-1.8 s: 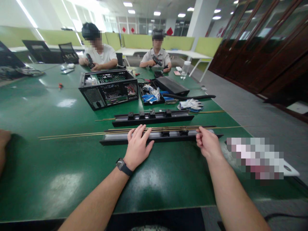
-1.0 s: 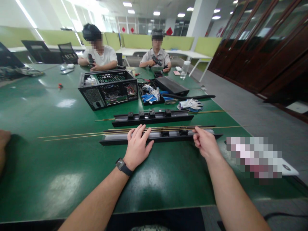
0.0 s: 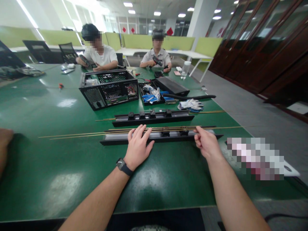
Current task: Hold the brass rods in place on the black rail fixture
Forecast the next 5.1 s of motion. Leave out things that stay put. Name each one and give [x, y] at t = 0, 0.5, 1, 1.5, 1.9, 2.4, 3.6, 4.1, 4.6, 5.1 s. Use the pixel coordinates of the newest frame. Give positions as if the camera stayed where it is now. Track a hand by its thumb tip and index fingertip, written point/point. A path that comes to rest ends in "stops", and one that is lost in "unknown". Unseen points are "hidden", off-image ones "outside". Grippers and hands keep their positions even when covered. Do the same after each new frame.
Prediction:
long thin brass rod: [149, 131] [154, 131] [159, 130] [157, 130] [158, 130] [162, 130] [168, 130] [170, 130] [172, 130] [176, 129]

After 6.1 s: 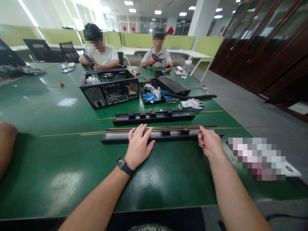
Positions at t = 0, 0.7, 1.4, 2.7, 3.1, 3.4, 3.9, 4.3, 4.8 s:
long thin brass rod: [180, 129] [183, 129] [186, 129] [192, 129] [193, 128] [195, 128] [198, 128] [197, 128] [201, 128]
right hand: [199, 125]/[198, 130] [199, 125]/[199, 130] [200, 125]/[199, 130] [203, 125]/[205, 131] [202, 126]/[203, 131] [199, 125]/[201, 130] [204, 126]/[205, 131] [199, 126]/[200, 130] [205, 127]/[207, 130]

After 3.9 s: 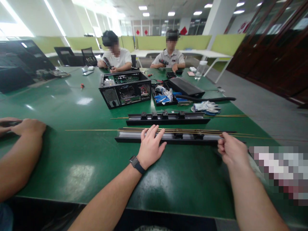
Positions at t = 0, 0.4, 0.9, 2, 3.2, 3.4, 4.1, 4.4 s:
right hand: [221, 131]/[222, 136] [215, 131]/[216, 135] [222, 132]/[225, 136] [221, 131]/[224, 137] [217, 130]/[220, 136] [217, 130]/[224, 138] [217, 133]/[218, 135] [219, 132]/[223, 137]

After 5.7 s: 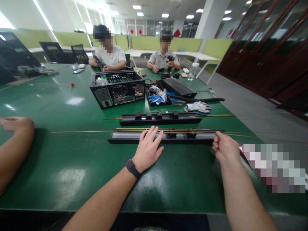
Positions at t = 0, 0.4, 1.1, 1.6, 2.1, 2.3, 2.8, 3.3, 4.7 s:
long thin brass rod: [214, 132] [212, 132] [212, 133] [205, 132] [206, 133] [200, 132] [199, 133] [197, 132] [187, 132]
right hand: [215, 131]/[219, 135] [214, 129]/[219, 135] [215, 129]/[217, 135] [208, 131]/[210, 134] [211, 132]/[212, 133] [204, 131]/[205, 134] [206, 131]/[206, 134] [207, 131]/[207, 134] [202, 129]/[202, 134]

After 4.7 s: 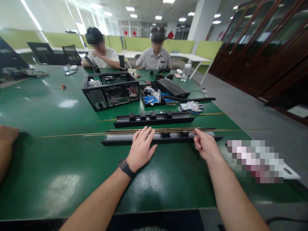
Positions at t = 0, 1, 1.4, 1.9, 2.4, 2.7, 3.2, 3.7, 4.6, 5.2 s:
long thin brass rod: [180, 131] [174, 131] [175, 132] [175, 131] [169, 131] [168, 131] [169, 131] [160, 131] [154, 131] [152, 131]

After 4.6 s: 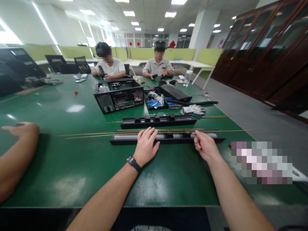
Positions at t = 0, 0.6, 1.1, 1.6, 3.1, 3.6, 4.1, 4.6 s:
long thin brass rod: [158, 132] [156, 133] [154, 132] [146, 133] [131, 133] [137, 132] stops

